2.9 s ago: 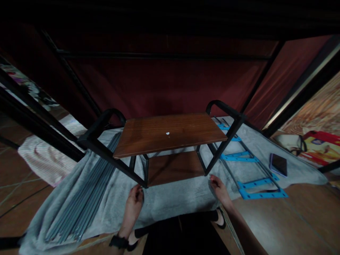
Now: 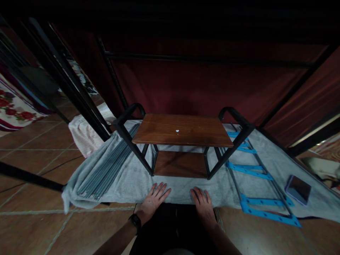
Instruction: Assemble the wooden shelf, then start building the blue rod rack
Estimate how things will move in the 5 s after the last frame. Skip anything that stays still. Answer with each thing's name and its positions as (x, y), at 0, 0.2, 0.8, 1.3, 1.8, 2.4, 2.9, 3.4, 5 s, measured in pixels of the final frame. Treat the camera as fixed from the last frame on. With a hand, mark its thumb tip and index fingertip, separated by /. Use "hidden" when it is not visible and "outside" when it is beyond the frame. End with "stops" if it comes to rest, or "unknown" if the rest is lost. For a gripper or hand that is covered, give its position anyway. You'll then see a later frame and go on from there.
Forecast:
left hand: (156, 197)/(171, 191) (156, 199)/(171, 191) (153, 202)/(171, 192) (151, 200)/(165, 191) (164, 201)/(173, 192) (164, 202)/(178, 202) (165, 204)/(178, 200) (152, 194)/(153, 181) (131, 185)/(128, 176)
right hand: (200, 203)/(191, 191) (200, 203)/(191, 191) (198, 206)/(190, 193) (197, 206)/(189, 193) (191, 203)/(185, 192) (194, 205)/(188, 192) (198, 206)/(192, 194) (204, 205)/(201, 194) unknown

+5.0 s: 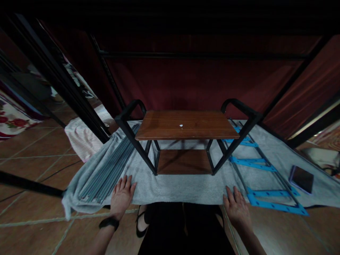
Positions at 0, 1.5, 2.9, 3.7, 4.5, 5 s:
blue and gray ladder-like rack frame: (252, 165) (252, 165) (255, 160) (254, 160) (254, 160) (254, 157)
left hand: (135, 186)/(130, 177) (147, 178)/(145, 171) (148, 182)/(149, 175) stops

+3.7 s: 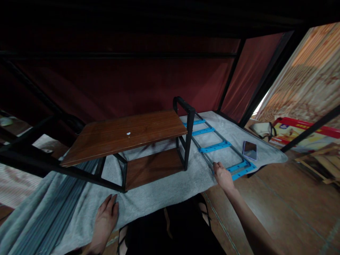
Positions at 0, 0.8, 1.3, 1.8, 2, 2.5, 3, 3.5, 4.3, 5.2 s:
left hand: (116, 204)/(116, 197) (117, 204)/(116, 196) (117, 205)/(117, 196) (117, 206)/(117, 196) (117, 206)/(119, 196) (117, 205)/(116, 196) (116, 206)/(117, 196) (117, 205)/(117, 196) (118, 198)/(113, 190) (113, 202)/(109, 191)
right hand: (216, 169)/(214, 166) (219, 167)/(217, 165) (219, 161)/(218, 160) (215, 161)/(213, 159) (214, 163)/(212, 160) (212, 162)/(212, 157) (213, 162)/(214, 154) (206, 176)/(202, 166) (196, 190)/(191, 181) (195, 186)/(193, 178)

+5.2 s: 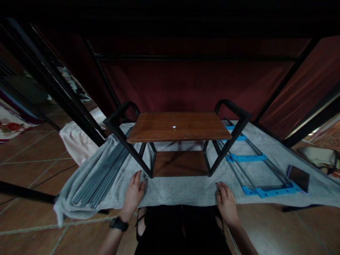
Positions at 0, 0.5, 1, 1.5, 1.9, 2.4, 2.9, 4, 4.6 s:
left hand: (143, 181)/(141, 171) (141, 189)/(141, 182) (131, 191)/(131, 184) (127, 195)/(131, 186) (141, 187)/(143, 179) (141, 186)/(143, 186) (135, 181)/(141, 179) (132, 175)/(135, 170) (141, 163)/(143, 153)
right hand: (219, 195)/(217, 186) (220, 196)/(217, 186) (221, 196)/(218, 187) (221, 196)/(217, 186) (221, 192)/(216, 183) (219, 188)/(214, 183) (220, 189)/(216, 187) (232, 173)/(230, 170) (224, 159)/(222, 153)

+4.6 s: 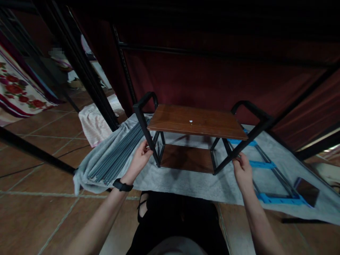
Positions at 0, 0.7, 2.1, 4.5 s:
wooden two-tier shelf with black metal frame: (191, 130) (197, 129) (201, 130) (202, 131)
left hand: (154, 151)/(155, 142) (160, 152)/(160, 149) (163, 143)/(158, 129) (159, 161)/(159, 161)
right hand: (233, 160)/(232, 153) (229, 159)/(228, 156) (256, 141)/(253, 131) (260, 137)/(257, 133)

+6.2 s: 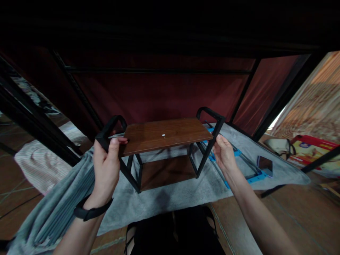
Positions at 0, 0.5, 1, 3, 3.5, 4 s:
right hand: (217, 137)/(215, 136) (220, 134)/(218, 139) (222, 133)/(220, 139) (216, 132)/(210, 128) (220, 132)/(211, 127) (217, 136)/(206, 132)

